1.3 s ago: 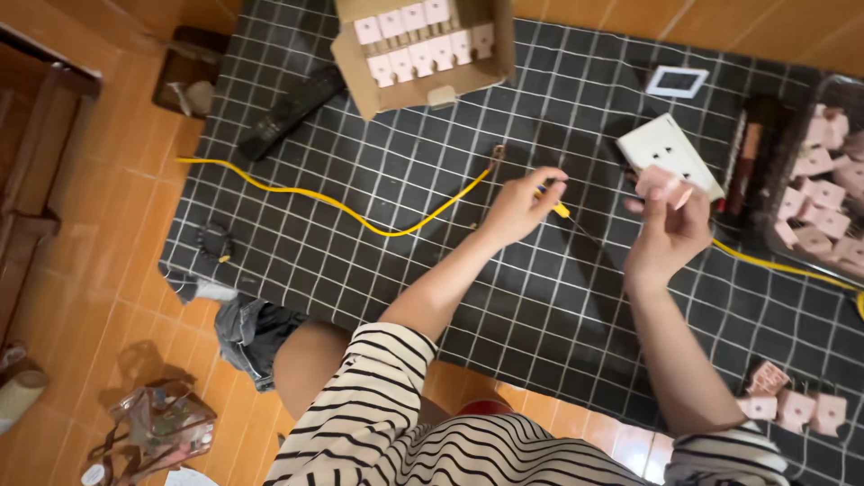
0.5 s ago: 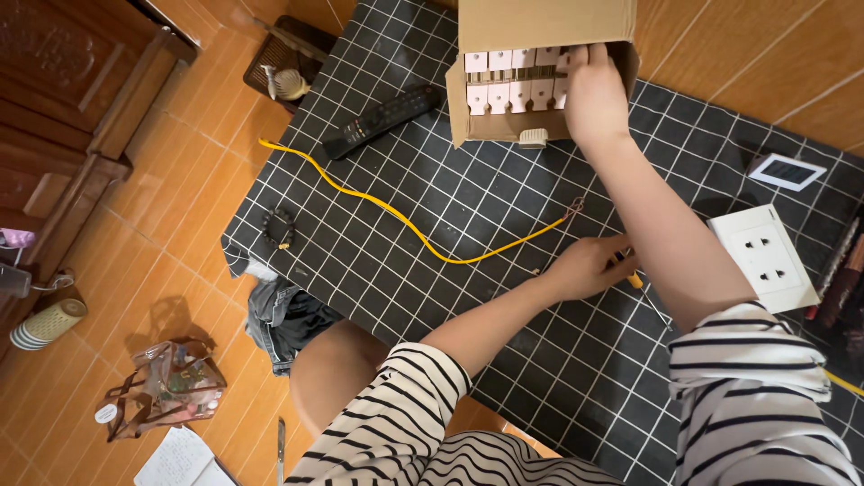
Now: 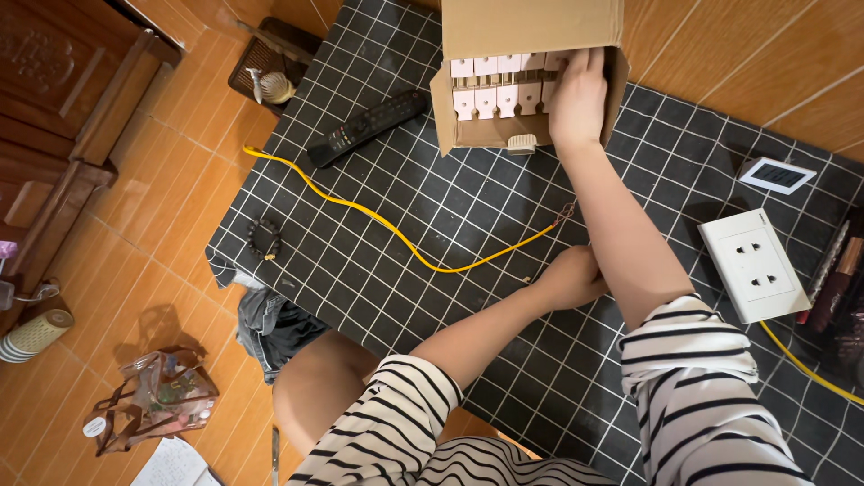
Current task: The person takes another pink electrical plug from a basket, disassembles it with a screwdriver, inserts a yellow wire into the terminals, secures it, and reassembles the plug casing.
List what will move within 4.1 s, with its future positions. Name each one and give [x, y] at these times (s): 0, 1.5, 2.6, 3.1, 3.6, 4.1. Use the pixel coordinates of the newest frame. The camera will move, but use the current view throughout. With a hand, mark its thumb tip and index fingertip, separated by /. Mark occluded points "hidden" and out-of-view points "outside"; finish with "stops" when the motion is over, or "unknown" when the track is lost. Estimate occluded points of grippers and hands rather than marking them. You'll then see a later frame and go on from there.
pink electrical plug: [555, 61] [641, 100] [641, 100] hidden hidden hidden
yellow and blue screwdriver: hidden [649, 317] [652, 304] [650, 304] [648, 293] [588, 211]
pink plug body: outside outside outside outside outside [650, 283]
left hand: [610, 278]/[597, 278] [631, 284]/[630, 284] [631, 276]/[628, 275] [631, 276]/[626, 276] [624, 267]/[624, 266] [567, 217]/[571, 219]
right hand: [569, 64]/[577, 52] outside outside outside [813, 468]/outside [619, 294]/[654, 259]

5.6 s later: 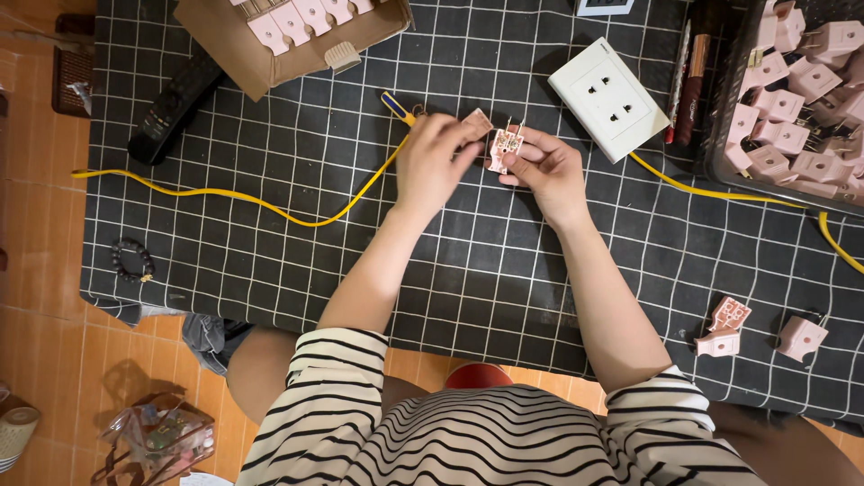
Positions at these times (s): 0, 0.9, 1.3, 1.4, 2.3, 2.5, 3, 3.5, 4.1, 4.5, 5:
yellow and blue screwdriver: [406, 116] [406, 116] [406, 116] [406, 116] [412, 109] [447, 130] [457, 151] stops
pink plug body: [505, 149] [509, 145] [511, 144] [519, 137] [516, 130] stops
brass plug pin: [520, 130] [502, 162] [500, 154] [503, 154] [552, 141] [553, 139] [546, 147] [542, 144] stops
brass plug pin: [508, 127] [495, 159] [489, 173] stops
left hand: [479, 145]/[472, 133] [495, 156]/[504, 149] [489, 150]/[493, 148] [490, 150]/[497, 147] [386, 114]/[397, 99] [410, 120]/[437, 117] [453, 151]/[447, 141] [451, 153]/[456, 145] [454, 146]/[457, 140] [444, 139]/[447, 146] [455, 153]/[461, 133]
right hand: [503, 157]/[507, 128] [496, 166]/[497, 150] [517, 150]/[520, 136] [524, 145]/[515, 137] [563, 137]/[554, 129] [564, 136]/[555, 127] [556, 139]/[551, 132] [550, 139]/[550, 131] [539, 140]/[539, 136] [537, 140]/[538, 136] [546, 136]/[546, 131]

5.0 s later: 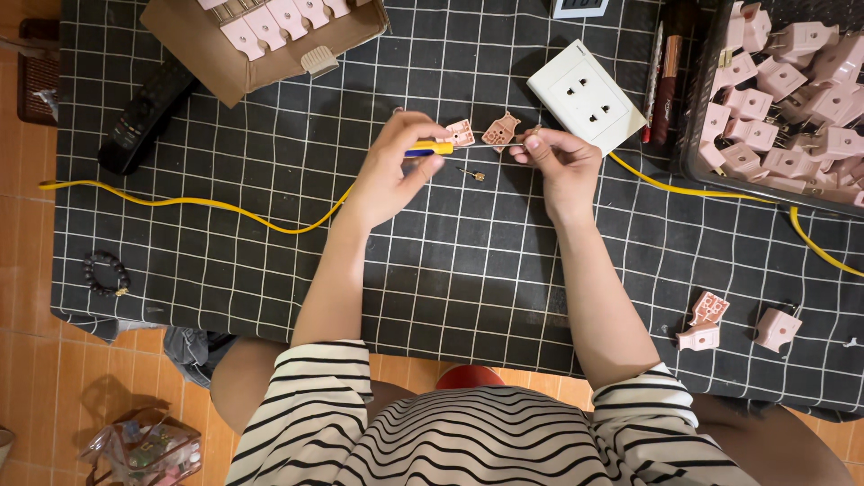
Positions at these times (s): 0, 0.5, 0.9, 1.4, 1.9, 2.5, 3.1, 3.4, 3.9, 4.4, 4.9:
yellow and blue screwdriver: [443, 149] [441, 157] [440, 156] [435, 145] [451, 200] [456, 199] [438, 152] [445, 159] [441, 157] stops
brass plug pin: [522, 143] [518, 146] [518, 144] [518, 136] hidden hidden [506, 159] stops
brass plug pin: [475, 174] [475, 174] [475, 174] [475, 174] [476, 175] [478, 176] [530, 141] [528, 144] [523, 143] stops
left hand: [439, 155]/[445, 135] [433, 144]/[434, 160] [436, 145]/[438, 151] [428, 139]/[432, 138] [463, 179]/[464, 173] [474, 177]/[477, 167] [445, 158]/[446, 143] [447, 166]/[451, 152] [440, 161]/[448, 150] [439, 156]/[444, 139] [433, 153]/[439, 146]
right hand: [530, 136]/[530, 131] [525, 137]/[525, 133] [523, 137]/[524, 131] [515, 139]/[518, 137] [503, 155]/[508, 141] [466, 182]/[465, 174] [540, 137]/[536, 134] [537, 139]/[532, 135] [530, 139]/[528, 136] stops

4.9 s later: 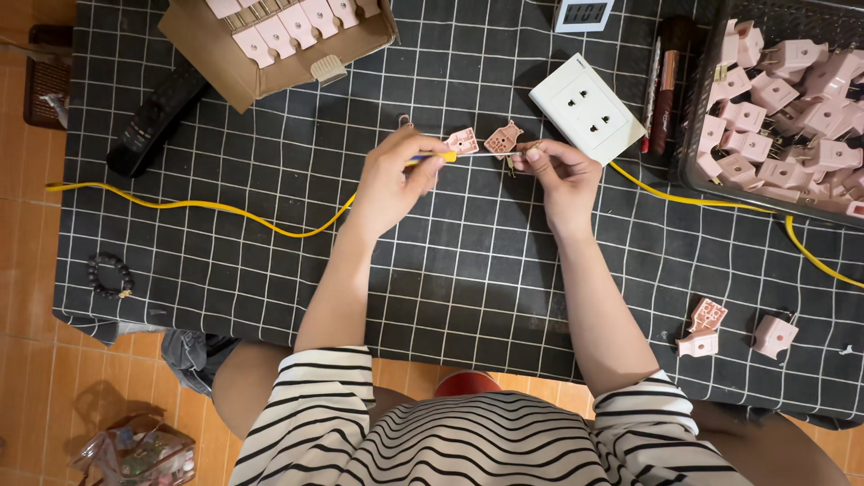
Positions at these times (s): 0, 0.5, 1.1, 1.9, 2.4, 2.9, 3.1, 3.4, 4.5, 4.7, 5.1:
yellow and blue screwdriver: [447, 157] [450, 161] [445, 160] [403, 124] [381, 93] [358, 118] [358, 117] [406, 110] [447, 164] stops
brass plug pin: [522, 153] [525, 151] [523, 150] [524, 144] [521, 146] [503, 163] [512, 154] [530, 146] [530, 150] [527, 151] [522, 147]
left hand: [438, 158]/[444, 152] [445, 158]/[448, 145] [438, 149]/[442, 156] [404, 125]/[407, 114] [396, 121]/[397, 120] [432, 144]/[441, 133] [357, 129]/[351, 108] [387, 121]/[398, 102] [450, 167]/[455, 159] [446, 159]/[451, 156] [441, 156]/[445, 147]
right hand: [529, 148]/[528, 146] [532, 146]/[529, 142] [529, 146]/[527, 143] [525, 145]/[522, 142] [525, 146]/[522, 144] [506, 167]/[501, 163] [519, 158]/[514, 154] [538, 143]/[533, 138] [536, 145]/[532, 138] [533, 146]/[530, 141] [522, 148]/[523, 144]

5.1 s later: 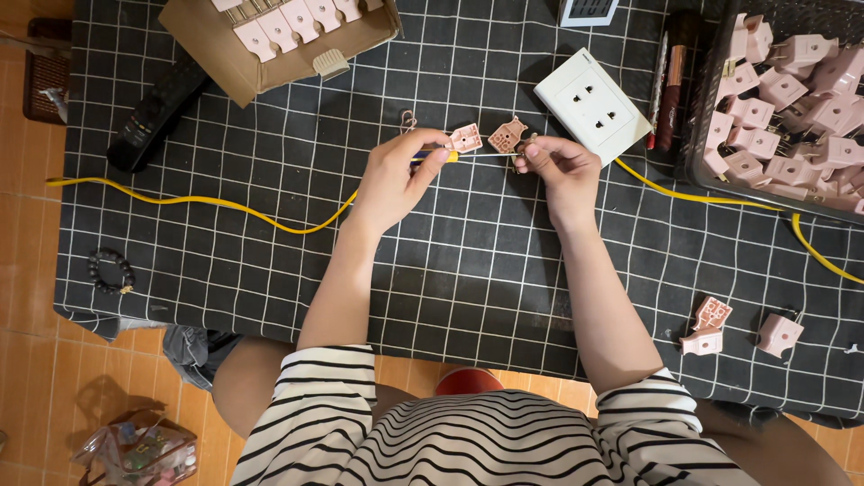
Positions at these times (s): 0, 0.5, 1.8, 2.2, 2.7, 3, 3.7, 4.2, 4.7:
yellow and blue screwdriver: [451, 157] [454, 156] [457, 158] [459, 155] [459, 152] [458, 153] [398, 121] stops
brass plug pin: [528, 143] [534, 140] [534, 139] [539, 136] [539, 135] [538, 135] [504, 152] [488, 163] [488, 151]
left hand: [446, 151]/[451, 142] [453, 159]/[463, 146] [449, 162]/[447, 113] [453, 157]/[471, 127] [452, 154]/[471, 129] [454, 157]/[472, 135] [458, 146]/[467, 126] [478, 162]/[481, 157] [471, 153]/[479, 148]
right hand: [528, 144]/[529, 139] [536, 141]/[534, 136] [535, 141]/[533, 137] [540, 138]/[537, 135] [537, 139]/[536, 136] [539, 138]/[537, 134] [506, 156]/[504, 154] [625, 314]/[613, 298] [490, 363]/[500, 423]

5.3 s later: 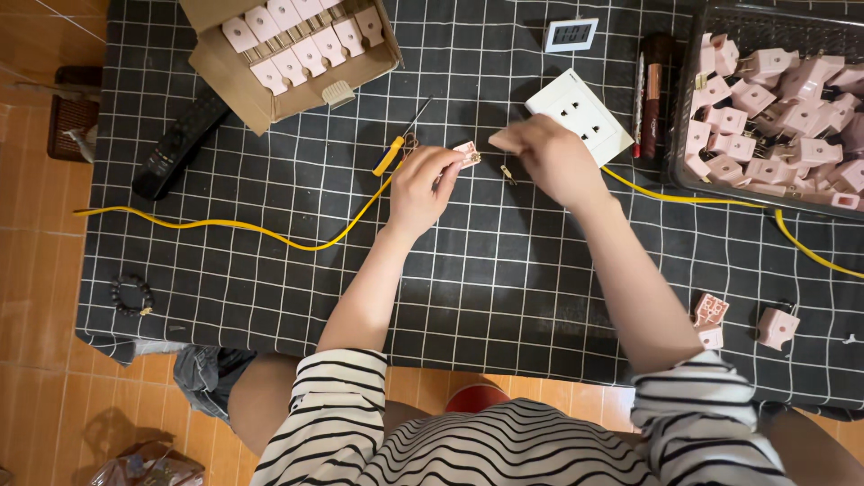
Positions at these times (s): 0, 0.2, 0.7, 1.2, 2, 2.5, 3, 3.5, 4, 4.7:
yellow and blue screwdriver: [398, 142] [398, 142] [398, 142] [398, 142] [398, 142] [398, 142] [398, 142] [398, 142] [396, 140] [435, 163]
pink plug body: [505, 140] [514, 164] [501, 201] [505, 199] [564, 165] [535, 175] stops
brass plug pin: [508, 174] [508, 174] [508, 174] [508, 174] [508, 174] [508, 178] [499, 204] [497, 192] [516, 183] [542, 169]
brass plug pin: [474, 158] [475, 157] [487, 191] [491, 191] [552, 152] [531, 162] stops
left hand: [458, 160]/[464, 158] [459, 160]/[466, 157] [486, 186]/[496, 184] [484, 187]/[493, 188] [496, 189]/[515, 176] [495, 190]/[506, 187] [492, 196]/[497, 195] [490, 191]/[494, 192] [387, 143]/[383, 133] [448, 164]/[453, 154]
right hand: [521, 151]/[510, 136] [518, 174]/[515, 158] [498, 209]/[482, 184] [493, 205]/[483, 193] [567, 156]/[549, 156] [530, 167]/[530, 165] [538, 173]/[543, 164] [499, 199]/[494, 187] [521, 186]/[512, 173] [554, 165]/[547, 155]

